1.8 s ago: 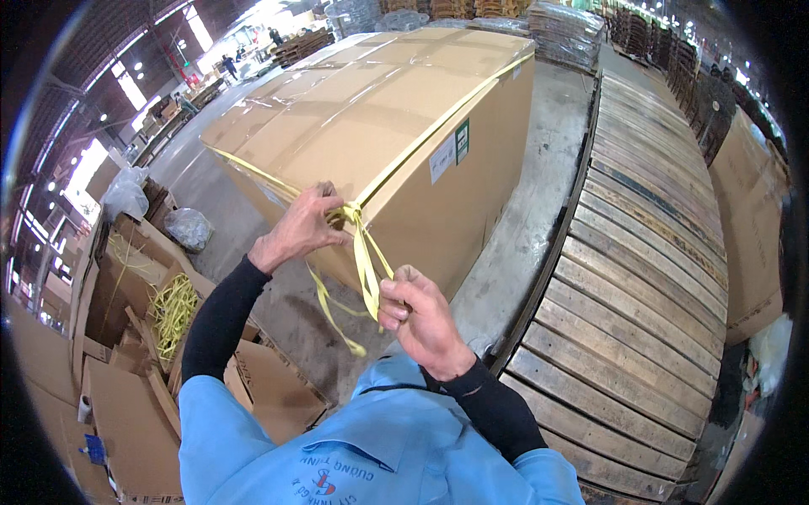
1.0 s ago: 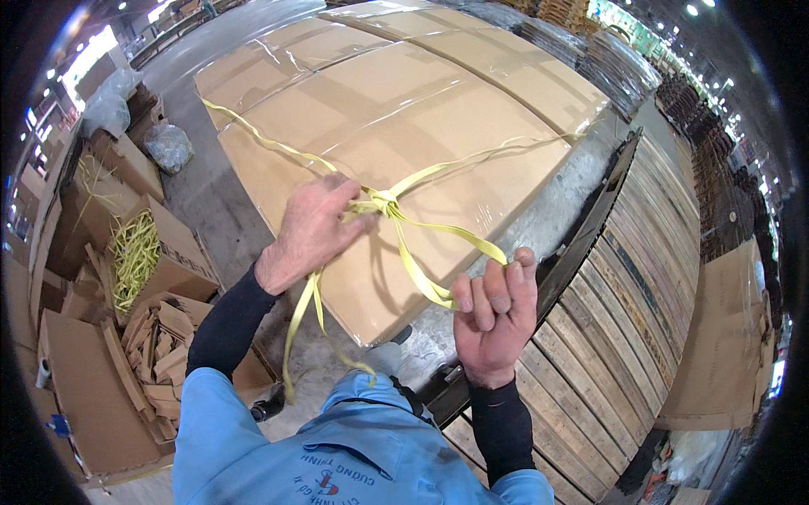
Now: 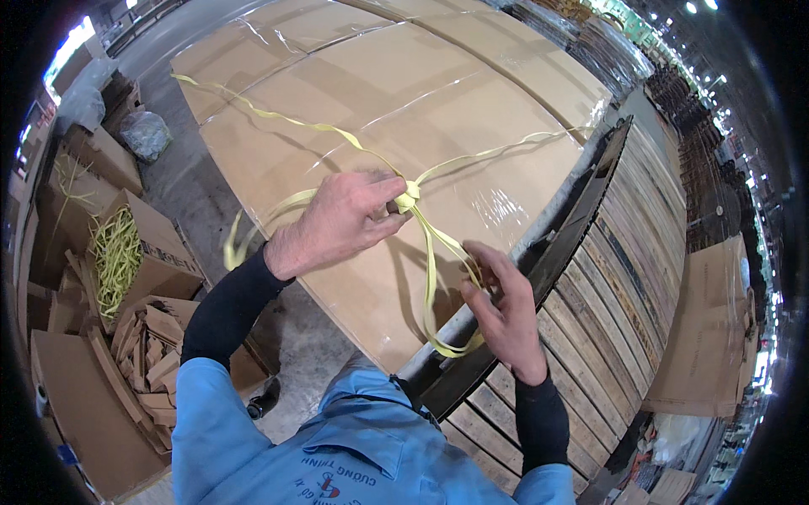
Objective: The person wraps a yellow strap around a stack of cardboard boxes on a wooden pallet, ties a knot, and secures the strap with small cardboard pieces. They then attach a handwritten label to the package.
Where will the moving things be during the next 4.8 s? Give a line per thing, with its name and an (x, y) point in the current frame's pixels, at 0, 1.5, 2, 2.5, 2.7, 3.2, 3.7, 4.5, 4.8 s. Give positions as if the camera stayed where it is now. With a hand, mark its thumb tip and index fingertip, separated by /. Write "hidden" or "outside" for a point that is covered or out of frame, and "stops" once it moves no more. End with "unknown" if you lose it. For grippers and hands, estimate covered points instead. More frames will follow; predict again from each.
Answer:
yellow plastic strap: (407, 197) (384, 203) (383, 218) (378, 214) (382, 223) (381, 282) (377, 344) (376, 390) (375, 416)
left hand: (400, 215)/(390, 199) (383, 212)/(348, 209) (388, 235)/(360, 227) (387, 236)/(365, 222) (386, 244)/(364, 230) (379, 310)/(365, 288) (361, 353)/(358, 336) (355, 371)/(357, 358) (346, 365)/(351, 361)
right hand: (467, 284)/(472, 241) (429, 246)/(412, 217) (420, 261)/(412, 238) (419, 264)/(411, 237) (410, 271)/(407, 247) (397, 340)/(393, 311) (378, 381)/(375, 368) (454, 437)/(444, 422) (407, 484)/(407, 479)

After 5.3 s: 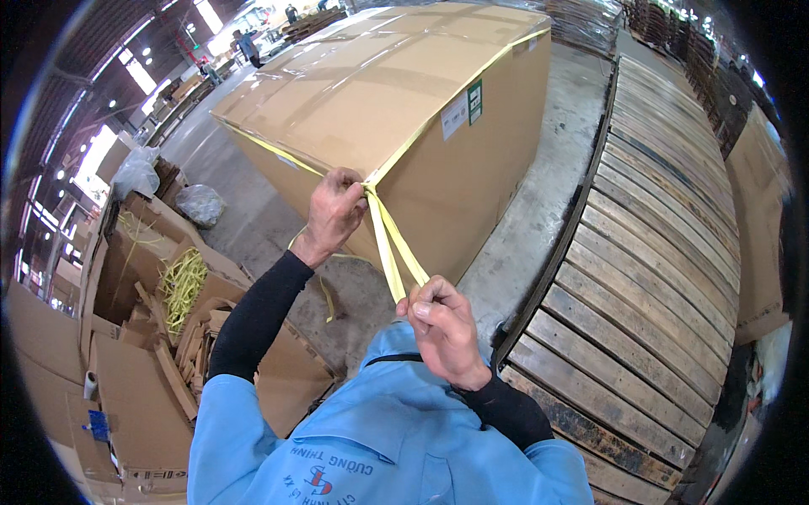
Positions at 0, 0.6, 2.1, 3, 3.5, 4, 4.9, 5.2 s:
yellow plastic strap: (370, 191) (371, 203) (390, 206) (347, 175) (372, 191) (307, 202) (262, 131) (262, 131)
left hand: (357, 202)/(360, 191) (370, 233)/(361, 229) (320, 194)/(303, 188) (362, 195)/(346, 190) (385, 185)/(369, 185) (341, 179)/(351, 176) (279, 370)/(263, 366) (279, 365)/(266, 364)
right hand: (417, 305)/(423, 309) (407, 325)/(408, 325) (535, 123)/(531, 131) (428, 215)/(395, 212) (435, 257)/(428, 243) (333, 244)/(335, 249) (318, 219)/(326, 220) (291, 245)/(301, 246)

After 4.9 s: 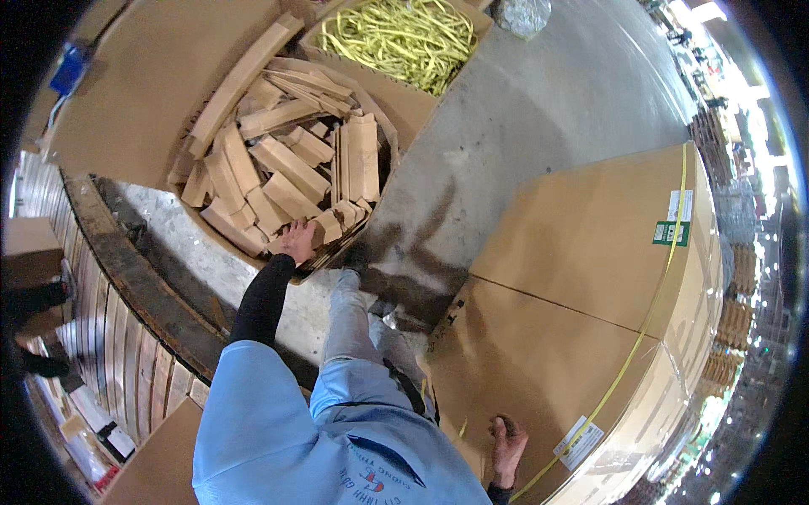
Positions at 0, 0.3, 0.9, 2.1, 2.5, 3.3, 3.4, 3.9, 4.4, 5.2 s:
yellow plastic strap: (638, 343) (638, 343) (638, 343) (638, 343) (638, 343) (638, 343) (638, 343) (638, 343) (638, 343) (673, 262)
folded cardboard corner piece: hidden (338, 229) (306, 183) (457, 164) (603, 165) (710, 230) (713, 241) (717, 266) (719, 257) (742, 212)
folded cardboard corner piece: hidden hidden hidden (493, 188) (607, 189) (705, 328) (702, 309) (705, 315) stops
left hand: (312, 254)/(310, 224) (319, 255)/(314, 227) (301, 166)/(296, 154) (476, 137)/(473, 143) (623, 166)/(606, 150) (721, 198)/(716, 217) (723, 213)/(718, 226) (728, 246)/(711, 255) (715, 233)/(724, 242) (688, 221)/(683, 218)
right hand: (497, 422)/(496, 419) (473, 395)/(472, 392) (466, 319)/(470, 315) (468, 249)/(483, 213) (591, 225)/(602, 209) (700, 318)/(703, 345) (713, 312)/(719, 345) (714, 267)/(720, 288) (709, 258)/(717, 282) (748, 211)/(757, 234)

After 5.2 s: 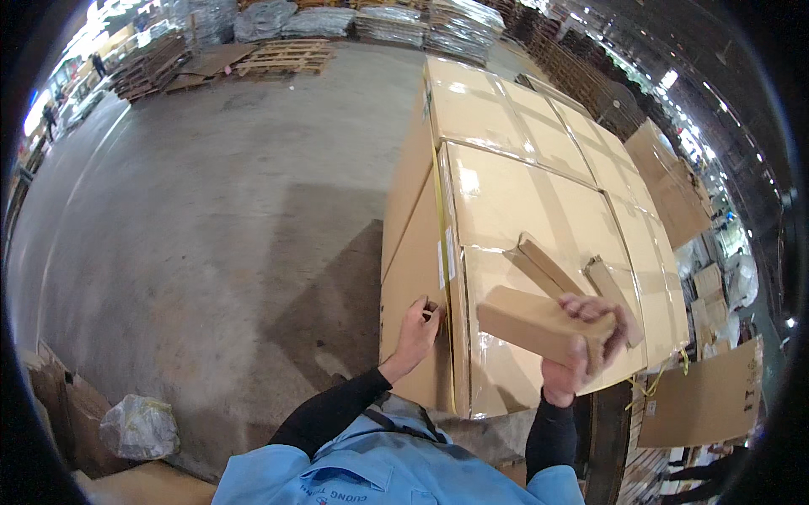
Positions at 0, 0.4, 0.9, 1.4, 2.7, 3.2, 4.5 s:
yellow plastic strap: (441, 240) (440, 241) (424, 272) (444, 317) (444, 317) (455, 320) (440, 241)
folded cardboard corner piece: (546, 324) (501, 304) (457, 328) (461, 379) (488, 404) (496, 418) (481, 410)
folded cardboard corner piece: (616, 298) (616, 298) (616, 298) (616, 298) (616, 298) (616, 298) (610, 282)
left hand: (441, 305)/(437, 313) (448, 293)/(437, 291) (430, 296)/(422, 287) (431, 345)/(437, 342) (450, 428)/(439, 430) (484, 423)/(472, 415) (460, 435)/(460, 410)
right hand: (578, 343)/(620, 303) (514, 314)/(553, 281) (448, 322)/(454, 302) (452, 383)/(460, 373) (483, 428)/(477, 424) (485, 440)/(481, 436) (607, 302)/(637, 283)

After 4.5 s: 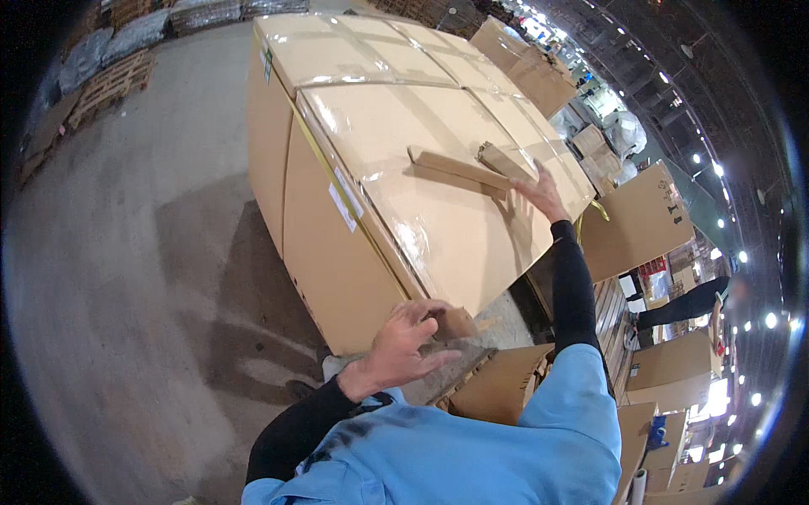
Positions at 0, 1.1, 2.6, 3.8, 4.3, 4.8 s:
yellow plastic strap: (341, 192) (341, 192) (306, 47) (307, 14) (282, 26) (381, 217)
long folded cardboard corner piece: (458, 169) (388, 89) outside (314, 32) (262, 46) (275, 64)
folded cardboard corner piece: (506, 164) (485, 152) (342, 19) stops
left hand: (452, 355)/(437, 333) (351, 90)/(351, 91) (309, 31)/(306, 37) (305, 47)/(306, 60) (287, 49)/(287, 57) (261, 52)/(255, 61)
right hand: (510, 183)/(531, 157) (464, 135)/(489, 135) outside (310, 9)/(331, 8) (246, 23)/(258, 7) (254, 17)/(268, 7)

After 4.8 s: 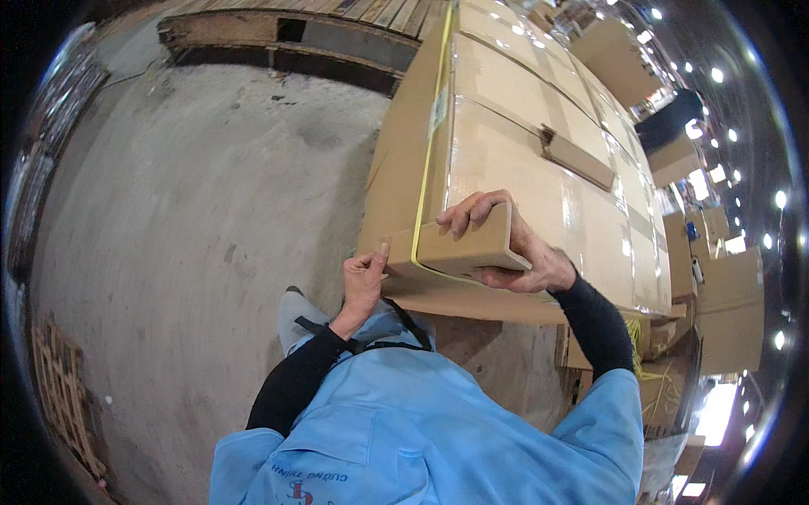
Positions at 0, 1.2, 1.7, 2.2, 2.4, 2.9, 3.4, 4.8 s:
yellow plastic strap: (420, 215) (420, 215) (420, 215) (420, 215) (420, 215) (420, 215) (420, 215) (504, 48)
long folded cardboard corner piece: (453, 247) (459, 315) (463, 301) (430, 346) hidden hidden hidden hidden
folded cardboard corner piece: (578, 159) (578, 159) (578, 159) (575, 163) (563, 138) (459, 1) outside hidden
left hand: (382, 246)/(390, 265) (419, 303)/(416, 248) (408, 298)/(413, 250) (325, 229)/(324, 218) (283, 173)/(283, 168) (382, 27)/(390, 30) outside (500, 40)/(503, 54)
right hand: (483, 275)/(476, 220) (471, 269)/(439, 225) (467, 251)/(455, 203) (567, 148)/(588, 163) (557, 137)/(582, 135) outside/(465, 5) outside outside

